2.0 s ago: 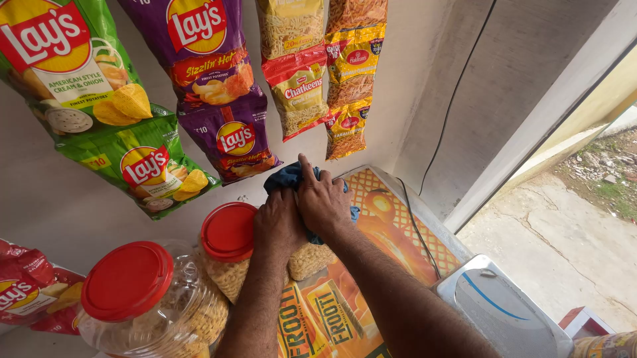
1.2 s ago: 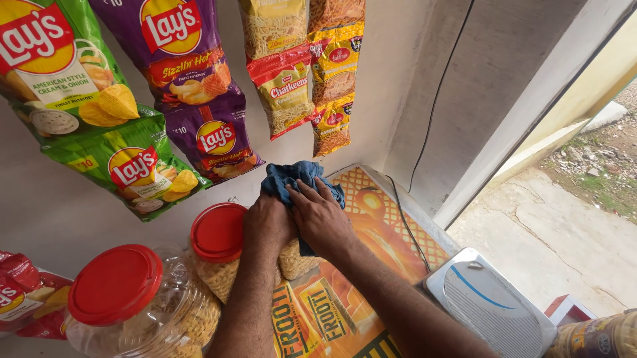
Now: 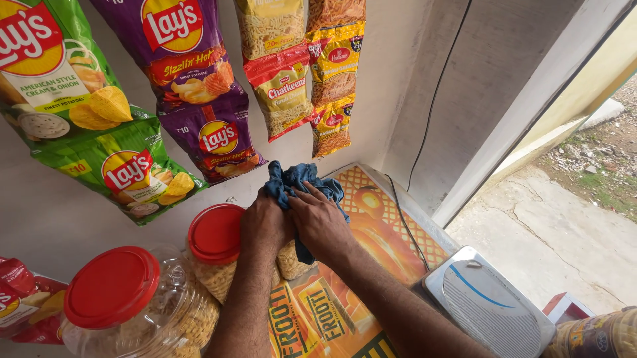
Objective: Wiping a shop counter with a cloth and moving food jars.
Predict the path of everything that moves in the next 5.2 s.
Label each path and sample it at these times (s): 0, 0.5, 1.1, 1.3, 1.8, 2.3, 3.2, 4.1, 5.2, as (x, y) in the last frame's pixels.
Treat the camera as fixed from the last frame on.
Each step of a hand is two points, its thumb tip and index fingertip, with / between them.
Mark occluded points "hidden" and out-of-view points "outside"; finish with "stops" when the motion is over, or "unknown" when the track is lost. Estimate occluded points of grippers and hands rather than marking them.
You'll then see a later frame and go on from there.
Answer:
blue cloth: (302, 189) (310, 206) (327, 217) (322, 217) (319, 215) (326, 207) (331, 254) (336, 217) (335, 246)
clear snack jar with white lid: (293, 239) (297, 237) (299, 232) (299, 233) (297, 234) (309, 231) (317, 220) (314, 217) (311, 213)
left hand: (293, 210)/(275, 196) (295, 212)/(270, 178) (320, 227)/(271, 180) (315, 227)/(272, 181) (315, 230)/(302, 176) (331, 200)/(306, 175) (336, 194)/(307, 168) (341, 207)/(296, 174) (335, 185)/(303, 164)
right hand: (292, 213)/(289, 193) (305, 198)/(310, 177) (340, 179)/(328, 192) (324, 184)/(324, 192) (319, 181)/(318, 180) (336, 181)/(326, 185) (346, 214)/(337, 225) (345, 202)/(344, 202) (337, 236)/(334, 247)

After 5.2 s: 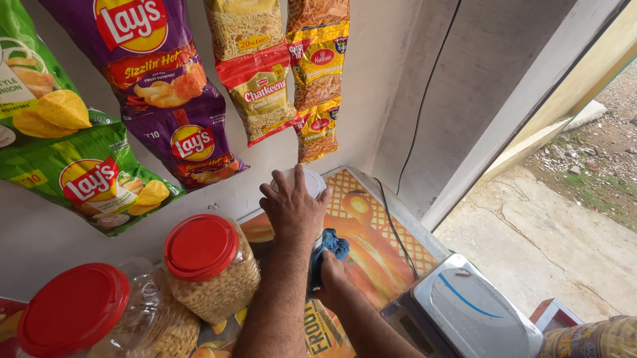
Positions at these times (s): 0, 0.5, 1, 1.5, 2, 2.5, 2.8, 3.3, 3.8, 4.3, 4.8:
blue cloth: (327, 251) (334, 215) (322, 194) (306, 199) (301, 177) (314, 190) (308, 179) (303, 176) (320, 201) (293, 173) (300, 187)
left hand: (328, 190)/(295, 167) (330, 196)/(298, 167) (306, 197)/(281, 160) (303, 199)/(280, 158) (323, 215)/(279, 162) (308, 204)/(280, 166) (311, 198)/(279, 163) (322, 215)/(282, 163) (312, 205)/(279, 164) (314, 211)/(297, 172) (297, 222)/(279, 169)
right hand: (330, 241)/(326, 251) (333, 228)/(332, 218) (318, 182)/(327, 159) (294, 178)/(288, 160) (286, 167)/(312, 135) (306, 195)/(315, 168) (292, 198)/(291, 173) (300, 161)/(319, 161) (318, 199)/(339, 204) (292, 196)/(294, 168) (305, 217)/(307, 184)

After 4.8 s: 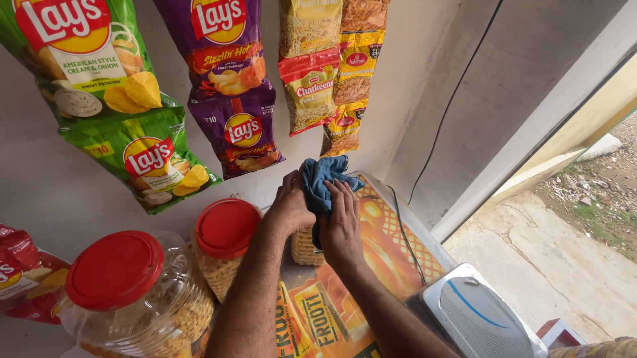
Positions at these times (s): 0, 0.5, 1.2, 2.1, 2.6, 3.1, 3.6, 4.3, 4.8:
blue cloth: (321, 185) (340, 186) (365, 214) (367, 234) (375, 212) (379, 213) (358, 200) (343, 209) (341, 198)
clear snack jar with white lid: (309, 225) (328, 226) (337, 240) (347, 225) (343, 224) (349, 223) (337, 231) (324, 219) (329, 220)
left hand: (312, 219)/(299, 169) (343, 200)/(317, 171) (363, 223)/(336, 174) (376, 209)/(336, 176) (360, 219)/(362, 171) (364, 224)/(354, 173) (352, 189)/(323, 170) (333, 176)/(317, 170) (332, 178)/(318, 168)
right hand: (323, 213)/(328, 183) (354, 187)/(364, 163) (375, 219)/(369, 210) (372, 232)/(388, 220) (358, 218)/(391, 201) (378, 212)/(380, 198) (355, 194)/(366, 186) (329, 252)/(332, 230) (318, 231)/(327, 209)

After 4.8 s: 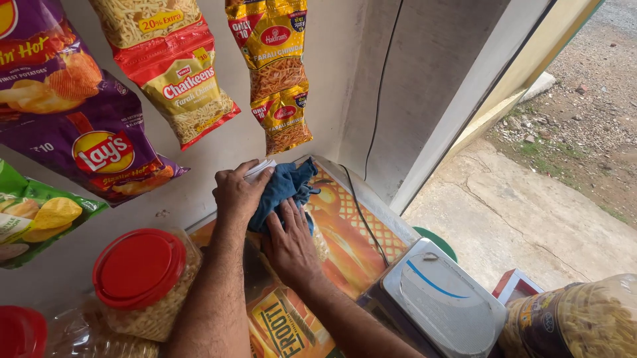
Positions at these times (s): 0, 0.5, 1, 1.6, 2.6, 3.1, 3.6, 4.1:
blue cloth: (284, 194) (300, 206) (313, 224) (315, 217) (285, 230) (294, 255) (296, 268) (292, 234)
clear snack jar with white lid: (279, 219) (286, 218) (285, 219) (286, 219) (292, 225) (292, 225) (293, 229) (283, 235)
left hand: (272, 172)/(256, 162) (283, 172)/(264, 166) (281, 176)/(262, 170) (284, 174)/(265, 167) (292, 180)/(276, 168) (301, 186)/(282, 166) (303, 196)/(279, 172) (300, 196)/(251, 172)
right hand: (265, 237)/(269, 210) (277, 240)/(288, 207) (297, 240)/(316, 218) (313, 218)/(326, 213) (263, 268)/(241, 247) (260, 286)/(238, 264) (282, 307)/(267, 295) (310, 217)/(313, 200)

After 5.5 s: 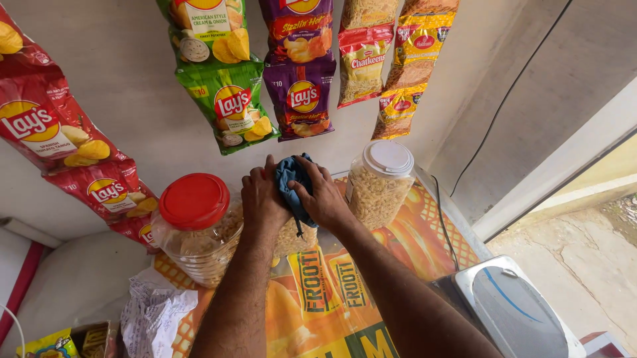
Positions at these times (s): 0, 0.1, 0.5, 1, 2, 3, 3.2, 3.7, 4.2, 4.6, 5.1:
blue cloth: (294, 187) (294, 188) (310, 195) (319, 207) (318, 202) (299, 185) (289, 178) (290, 164) (311, 172) (327, 230) (326, 231)
square snack jar with red lid: (291, 221) (292, 220) (312, 240) (318, 241) (318, 237) (308, 230) (299, 226) (293, 220) (295, 221) (300, 219) (302, 217)
left hand: (298, 196)/(268, 156) (296, 194)/(271, 156) (319, 212)/(295, 164) (331, 210)/(297, 161) (328, 204)/(290, 160) (307, 195)/(277, 155) (298, 189)/(264, 150) (297, 183)/(260, 145) (309, 185)/(271, 164) (317, 188)/(289, 160) (319, 191)/(298, 167)
right hand: (290, 183)/(299, 158) (293, 186)/(301, 159) (292, 193)/(304, 177) (306, 196)/(308, 189) (304, 179)/(308, 163) (292, 189)/(291, 173) (280, 180)/(279, 165) (294, 154)/(293, 143) (321, 162)/(320, 161) (346, 214)/(333, 214) (340, 219)/(339, 213)

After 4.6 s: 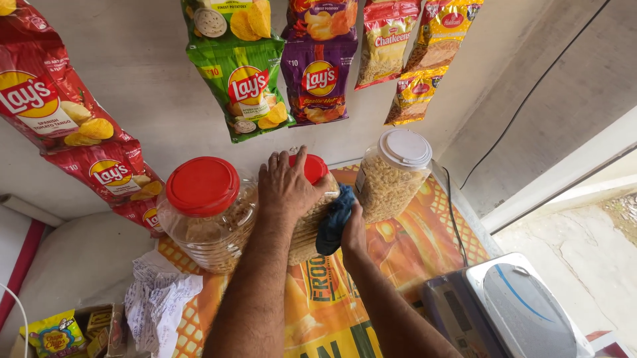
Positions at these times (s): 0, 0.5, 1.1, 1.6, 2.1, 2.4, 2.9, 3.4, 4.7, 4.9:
blue cloth: (335, 219) (334, 220) (318, 251) (347, 224) (343, 191) (342, 218) (352, 209) (358, 236) (363, 242) (365, 273)
square snack jar with red lid: (309, 207) (311, 206) (309, 206) (315, 207) (318, 222) (318, 221) (324, 227) (329, 252) (332, 278) (332, 273)
left hand: (329, 176)/(300, 146) (331, 180)/(310, 153) (330, 179)/(300, 151) (338, 187)/(307, 157) (335, 228)/(323, 168) (344, 220)/(316, 169) (337, 238)/(334, 177) (335, 263)/(339, 196) (333, 311)/(349, 233) (339, 310)/(353, 234)
right hand: (356, 203)/(342, 203) (350, 208)/(348, 202) (311, 253)/(338, 230) (324, 239)/(347, 216) (357, 200)/(349, 178) (360, 201)/(349, 209) (361, 195)/(357, 190) (366, 199)/(361, 208) (355, 208)/(346, 209) (358, 233)/(352, 226)

